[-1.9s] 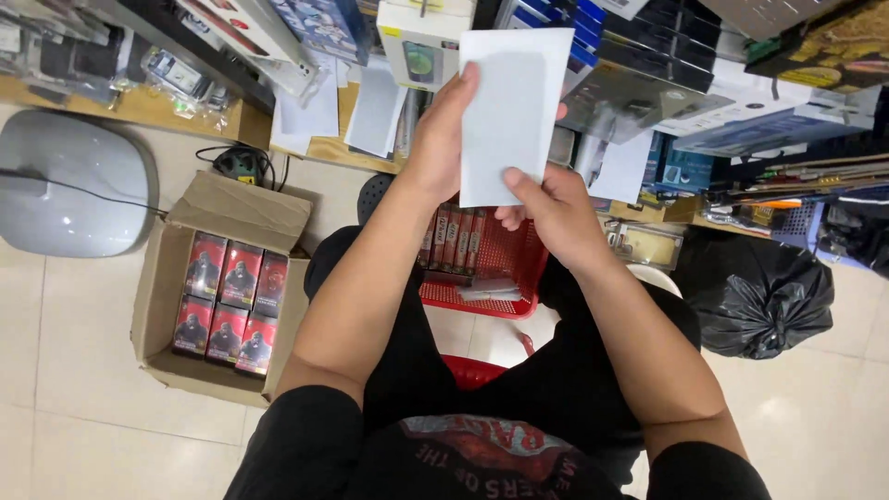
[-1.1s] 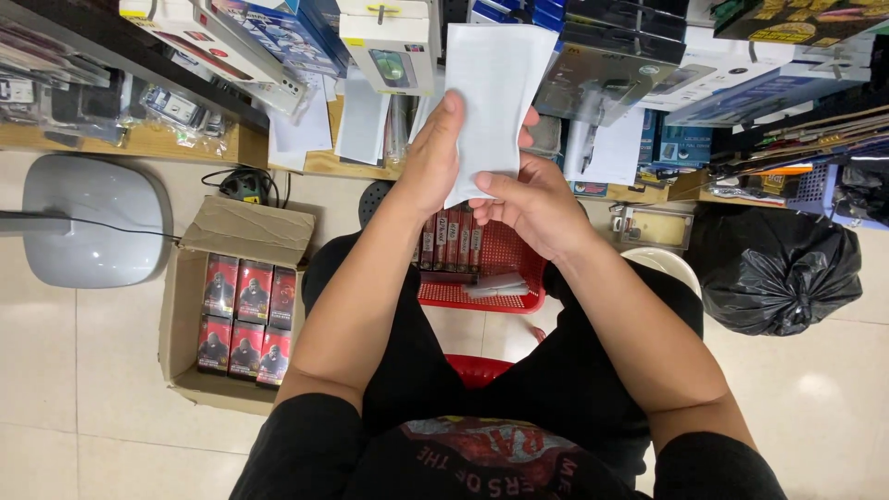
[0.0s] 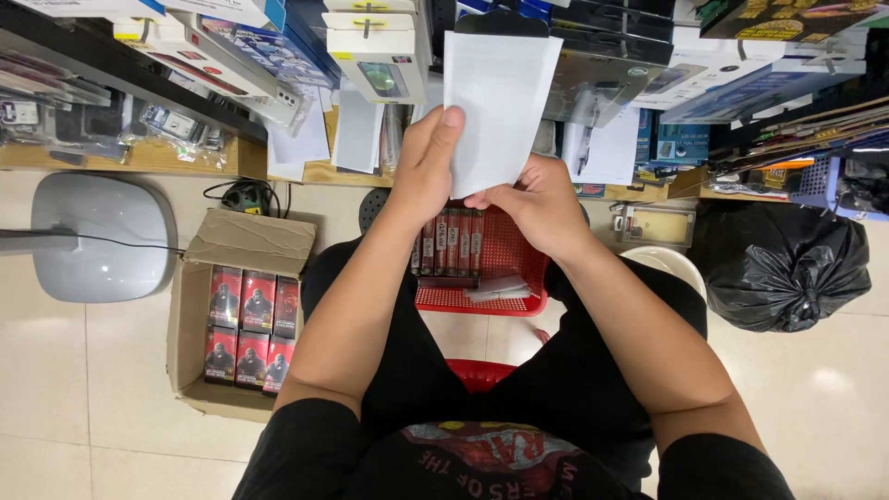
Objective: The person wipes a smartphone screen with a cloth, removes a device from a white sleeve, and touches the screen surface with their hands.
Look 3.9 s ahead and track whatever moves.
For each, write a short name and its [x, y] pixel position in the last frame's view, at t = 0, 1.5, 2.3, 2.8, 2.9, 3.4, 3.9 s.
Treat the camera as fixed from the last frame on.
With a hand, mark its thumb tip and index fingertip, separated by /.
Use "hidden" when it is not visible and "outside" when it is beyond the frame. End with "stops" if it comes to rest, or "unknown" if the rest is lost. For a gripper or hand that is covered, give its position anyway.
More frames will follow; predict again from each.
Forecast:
white paper sleeve: [496, 114] [532, 165] [534, 157] [545, 171] [539, 182] [525, 199] [515, 224]
black glass screen protector: [500, 28] [570, 92] [558, 128] [638, 95] [669, 99] [599, 130] [565, 148]
left hand: [444, 113]/[477, 136] [516, 157]/[489, 176] [535, 173]/[529, 161] [555, 199]/[545, 111] [538, 166]/[542, 115] [523, 180]/[534, 154] [507, 158]/[535, 155]
right hand: [475, 190]/[476, 188] [617, 78]/[604, 74] [569, 95]/[595, 65] [700, 69]/[695, 12] [764, 52]/[731, 16] [681, 68]/[639, 31] [639, 83]/[599, 59]

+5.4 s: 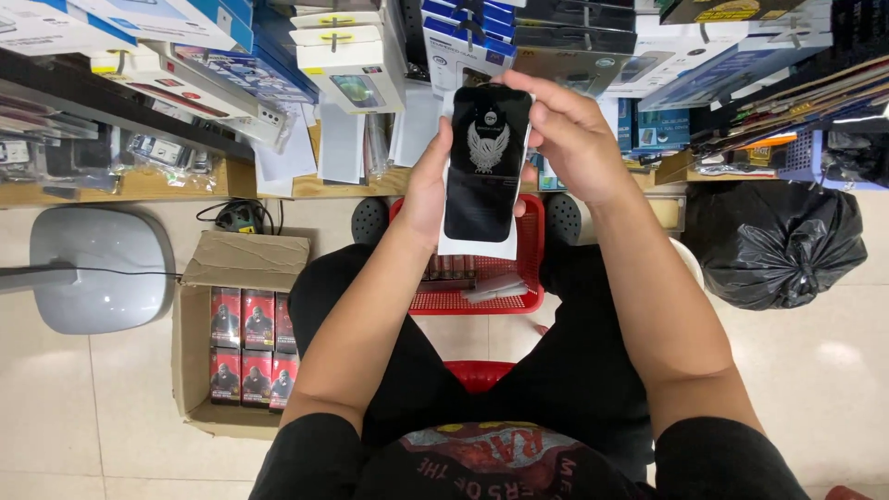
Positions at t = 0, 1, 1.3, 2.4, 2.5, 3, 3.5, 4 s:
white paper sleeve: [479, 187] [448, 169] [413, 147] [459, 176] [456, 173] [460, 176] [449, 175] [444, 172]
black glass screen protector: [485, 164] [451, 159] [412, 137] [466, 168] [462, 166] [468, 171] [465, 167] [454, 163]
left hand: [448, 119]/[527, 123] [407, 120]/[465, 74] [361, 99]/[407, 48] [434, 125]/[490, 96] [430, 124]/[489, 91] [441, 133]/[491, 106] [437, 132]/[475, 110] [419, 125]/[465, 80]
right hand: [531, 113]/[506, 82] [461, 219]/[435, 153] [430, 254]/[399, 197] [506, 169]/[501, 85] [493, 177]/[497, 90] [491, 174]/[477, 92] [457, 201]/[439, 126] [448, 230]/[412, 166]

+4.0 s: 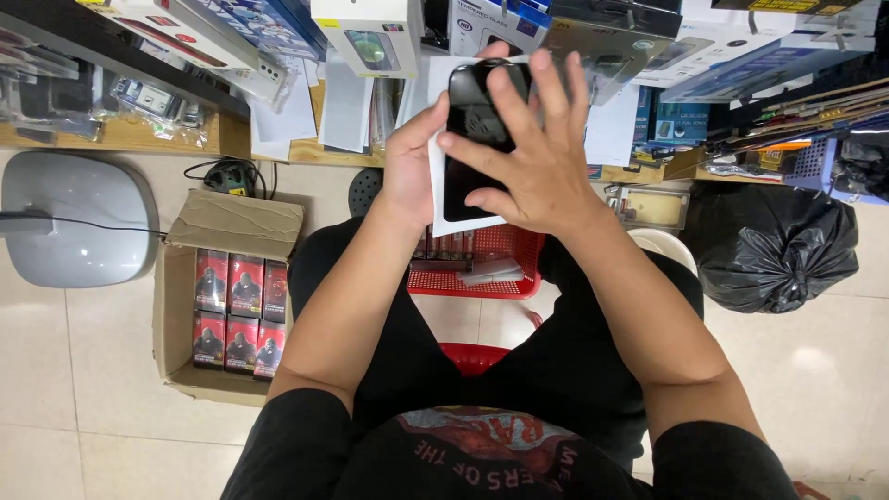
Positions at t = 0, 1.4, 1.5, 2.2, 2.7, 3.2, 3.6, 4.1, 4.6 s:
white paper sleeve: [469, 150] [450, 132] [462, 145] [463, 145] [415, 119] [462, 143] [480, 156] [480, 157] [473, 151]
black glass screen protector: [482, 140] [457, 121] [472, 137] [474, 134] [419, 96] [473, 134] [491, 149] [490, 147] [483, 142]
left hand: [450, 95]/[503, 49] [407, 73]/[460, 23] [438, 85]/[489, 43] [442, 84]/[494, 49] [365, 46]/[446, 33] [435, 79]/[491, 42] [471, 102]/[525, 107] [473, 105]/[519, 100] [452, 89]/[505, 57]
right hand: [469, 212]/[436, 139] [460, 228]/[428, 162] [480, 209]/[450, 134] [462, 208]/[442, 129] [422, 246]/[397, 192] [491, 188]/[457, 122] [527, 152]/[531, 59] [520, 155]/[515, 68] [530, 149]/[530, 56]

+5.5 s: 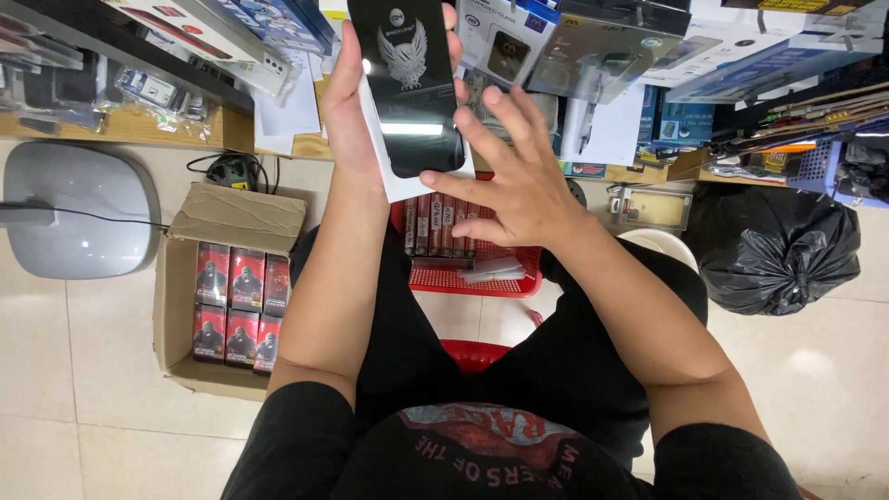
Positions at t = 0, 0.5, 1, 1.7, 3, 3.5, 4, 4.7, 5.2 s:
white paper sleeve: [410, 106] [419, 109] [466, 138] [475, 147] [433, 107] [398, 93] [424, 104] [481, 140] [425, 102]
black glass screen protector: [408, 81] [418, 85] [487, 127] [503, 137] [433, 84] [394, 68] [420, 80] [497, 130] [425, 78]
left hand: [350, 25]/[440, 7] [357, 29]/[455, 19] [452, 77]/[515, 75] [497, 105]/[525, 69] [380, 33]/[458, 27] [331, 29]/outside [357, 28]/outside [467, 76]/[517, 46] [371, 27]/[450, 5]
right hand: [447, 236]/[421, 173] [478, 228]/[442, 168] [527, 173]/[504, 94] [540, 146]/[539, 60] [508, 163]/[477, 102] [509, 173]/[465, 133] [506, 173]/[470, 122] [567, 125]/[549, 50] [499, 178]/[486, 106]

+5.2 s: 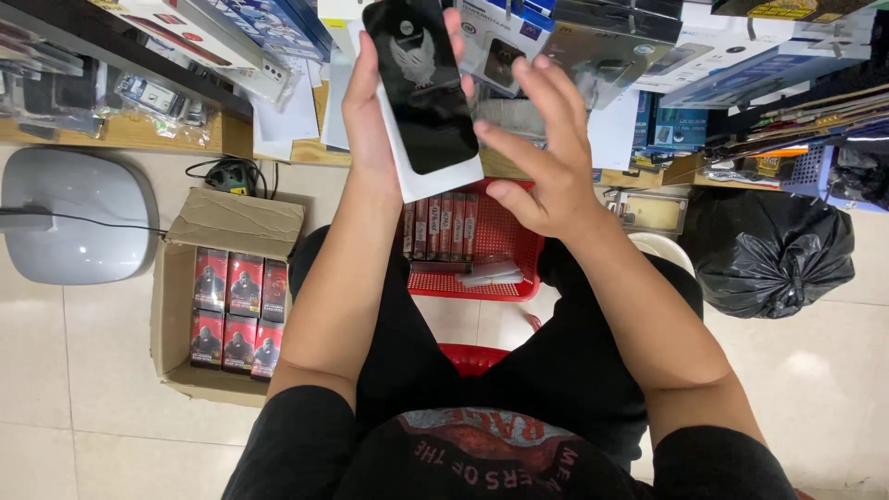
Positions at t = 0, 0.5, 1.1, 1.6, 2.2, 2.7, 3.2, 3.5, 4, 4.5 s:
white paper sleeve: [422, 108] [417, 109] [431, 119] [426, 114] [425, 115] [428, 121] [458, 138] [479, 149] [479, 159] [454, 138]
black glass screen protector: [422, 85] [410, 80] [430, 94] [420, 89] [420, 90] [440, 93] [474, 110] [497, 127] [502, 136] [463, 110]
left hand: [369, 36]/[446, 15] [352, 40]/[400, 9] [365, 51]/[391, 19] [358, 48]/[389, 26] [356, 49]/[387, 22] [380, 48]/[403, 15] [452, 71]/[459, 27] [476, 91]/[506, 54] [515, 111]/[520, 68] [456, 62]/[459, 32]
right hand: [495, 183]/[481, 112] [482, 196]/[465, 138] [456, 219]/[436, 166] [471, 207]/[451, 147] [467, 209]/[446, 150] [463, 222]/[438, 168] [485, 191]/[457, 145] [519, 163]/[476, 125] [546, 139]/[517, 78] [495, 216]/[458, 183]

